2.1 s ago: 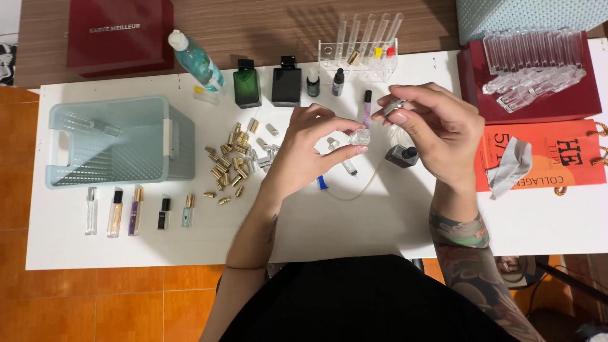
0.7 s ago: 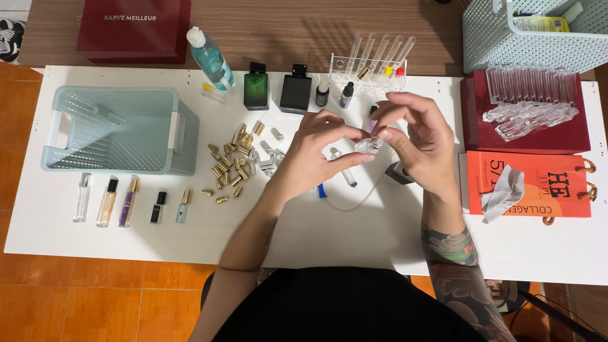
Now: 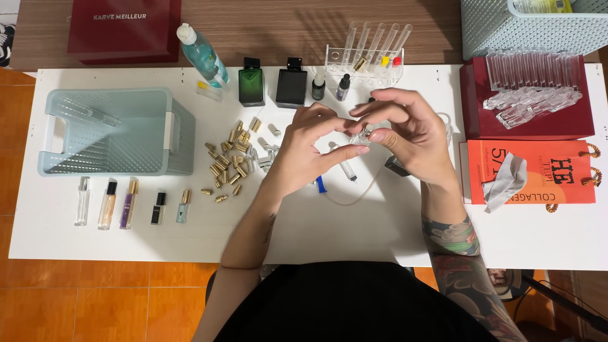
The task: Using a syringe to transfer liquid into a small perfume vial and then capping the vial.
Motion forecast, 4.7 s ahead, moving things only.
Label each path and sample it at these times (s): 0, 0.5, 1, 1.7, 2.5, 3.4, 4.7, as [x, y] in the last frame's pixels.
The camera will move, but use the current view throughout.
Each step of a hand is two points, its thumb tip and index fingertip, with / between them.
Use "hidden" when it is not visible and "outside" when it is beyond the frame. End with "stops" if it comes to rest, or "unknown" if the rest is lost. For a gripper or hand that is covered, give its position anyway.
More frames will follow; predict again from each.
clear glass perfume vial: [359, 140] [357, 135] [363, 133] [401, 98] [424, 108] hidden hidden
silver spray pump: [366, 134] [366, 125] [369, 125] [407, 90] [430, 100] hidden hidden
left hand: [363, 153]/[355, 130] [361, 147]/[350, 132] [366, 148]/[360, 125] [280, 101]/[284, 134] [248, 101]/[259, 140] [300, 86]/[296, 129] [370, 34]/[381, 9]
right hand: [371, 134]/[372, 94] [366, 132]/[358, 121] [373, 127]/[355, 123] [399, 100]/[393, 95] [449, 80]/[417, 77] [424, 109]/[437, 105] [369, 123]/[393, 116]

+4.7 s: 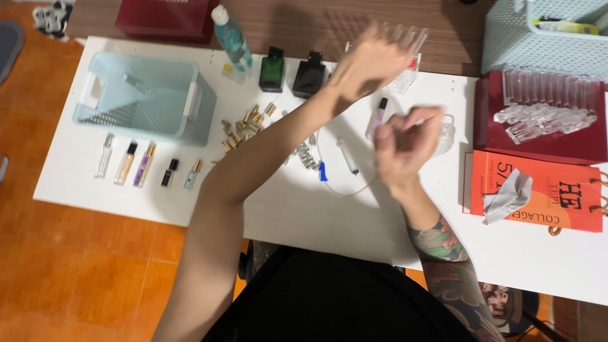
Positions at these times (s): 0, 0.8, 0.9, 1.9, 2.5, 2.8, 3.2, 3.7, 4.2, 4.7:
clear glass perfume vial: hidden hidden hidden hidden hidden hidden hidden [360, 125] [297, 104] [301, 109]
silver spray pump: hidden hidden hidden hidden hidden hidden hidden [358, 118] [292, 96] [298, 97]
left hand: [397, 47]/[410, 25] [407, 45]/[378, 52] [404, 40]/[377, 47] [387, 3]/[388, 43] [371, 30]/[401, 8] [357, 33]/[354, 86] [358, 30]/[352, 77] [358, 143]/[357, 125] [302, 109]/[297, 103] [306, 114]/[299, 106]
right hand: [383, 125]/[408, 122] [472, 85]/[481, 99] [466, 87]/[478, 98] [419, 117]/[434, 121] [403, 121]/[424, 117] [455, 96]/[465, 107] [382, 151]/[397, 149] [375, 106]/[380, 87] [319, 169]/[323, 151] [322, 165]/[323, 154]

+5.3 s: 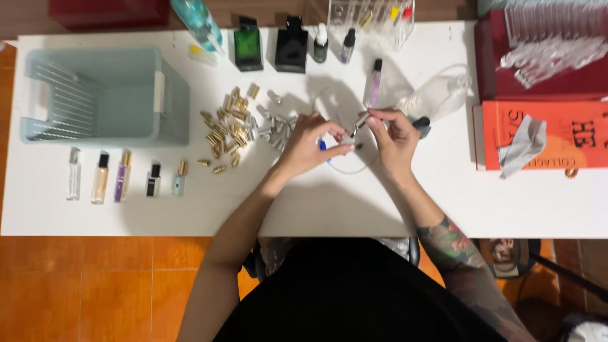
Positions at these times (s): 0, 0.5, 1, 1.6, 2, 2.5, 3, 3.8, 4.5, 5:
clear glass perfume vial: [347, 141] [348, 135] [348, 139] [302, 95] [308, 60] [309, 53] [291, 46] [297, 54] [299, 51] [334, 75]
silver vial cap: [362, 121] [356, 122] [352, 126] [295, 78] [305, 40] [305, 24] [287, 29] [295, 39] [295, 28] [333, 53]
silver vial cap: hidden hidden hidden hidden hidden hidden hidden hidden [322, 131] [378, 57]
left hand: [350, 151]/[343, 137] [353, 146]/[344, 132] [351, 143]/[343, 133] [307, 100]/[295, 70] [311, 65]/[294, 18] [320, 81]/[290, 15] [303, 70]/[276, 35] [308, 74]/[280, 36] [312, 80]/[282, 21] [336, 102]/[330, 21]
right hand: [371, 120]/[371, 113] [357, 134]/[361, 112] [339, 152]/[354, 115] [331, 142]/[338, 108] [330, 137]/[324, 122] [317, 110]/[321, 101] [321, 112]/[321, 105] [327, 118]/[324, 108] [327, 138]/[326, 129] [381, 66]/[381, 46]

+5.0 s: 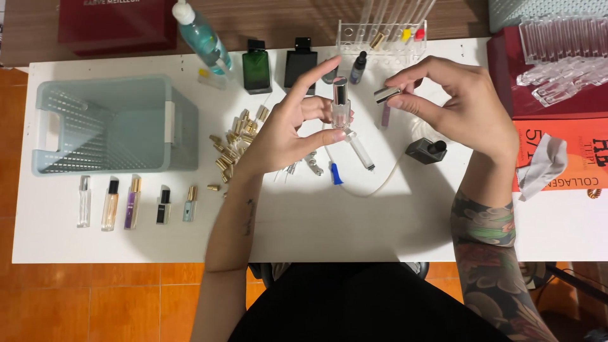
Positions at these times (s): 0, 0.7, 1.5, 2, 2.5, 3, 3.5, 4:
clear glass perfume vial: [341, 114] [316, 72] [349, 90] [356, 92] [358, 95] hidden hidden hidden
silver vial cap: [340, 92] [308, 49] [342, 62] [354, 63] [358, 64] [350, 63] [341, 57] [339, 58]
light grey cleaning cloth: [542, 165] [542, 165] [556, 141] [555, 149] [491, 134] [348, 105] stops
left hand: [343, 141]/[336, 60] [320, 94]/[296, 33] [356, 111]/[340, 45] [366, 120]/[353, 42] [366, 126]/[357, 42] [331, 123]/[349, 45] [345, 119]/[345, 36] [333, 117]/[336, 28]
right hand: [390, 103]/[390, 83] [320, 121]/[316, 111] [553, 137]/[563, 137] [586, 161]/[576, 154] [521, 109]/[520, 108] [351, 100]/[375, 52] [355, 86]/[349, 58] [351, 89]/[344, 66]

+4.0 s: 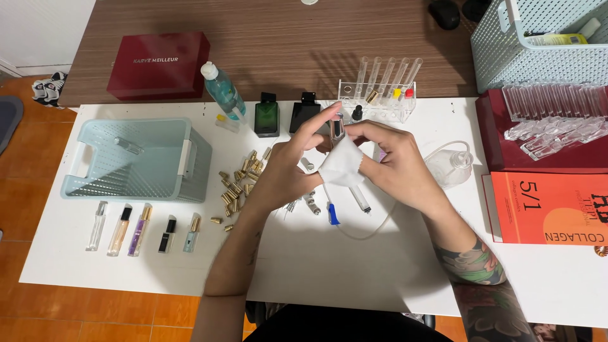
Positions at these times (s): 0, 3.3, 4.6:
silver vial cap: [337, 128] [368, 97] [337, 116]
light grey cleaning cloth: [342, 163] [386, 126] [388, 116]
left hand: [332, 175]/[334, 107] [253, 261]/[245, 241] [350, 162]/[337, 100]
right hand: [347, 153]/[342, 134] [375, 131]/[366, 103] [391, 116]/[387, 108]

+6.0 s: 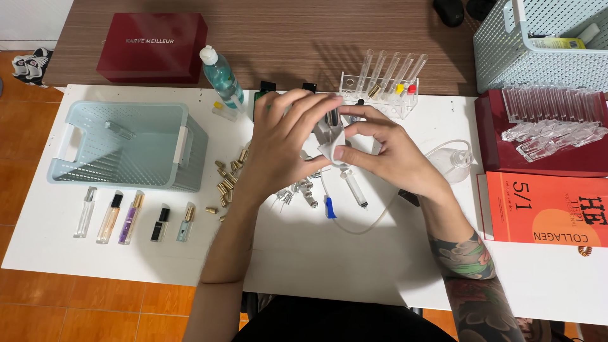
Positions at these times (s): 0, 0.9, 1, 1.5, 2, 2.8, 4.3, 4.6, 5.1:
silver vial cap: [333, 117] [333, 115] [338, 122] [334, 123] [340, 115] [340, 123] [340, 127] [325, 116] [328, 106]
light grey cleaning cloth: [330, 143] [330, 146] [337, 151] [332, 164] [336, 155] [337, 164] [330, 159] [340, 155] [336, 116]
left hand: [340, 160]/[336, 101] [336, 158]/[336, 99] [336, 166]/[343, 108] [319, 158]/[335, 106] [343, 164]/[342, 108] [336, 145]/[338, 108] [337, 160]/[338, 118] [327, 153]/[322, 101] [341, 149]/[324, 91]
right hand: [338, 154]/[340, 143] [339, 151]/[334, 131] [340, 149]/[336, 136] [340, 157]/[337, 150] [349, 140]/[344, 139] [349, 152]/[344, 141] [338, 150]/[334, 145] [348, 141]/[344, 143] [366, 117]/[345, 128]

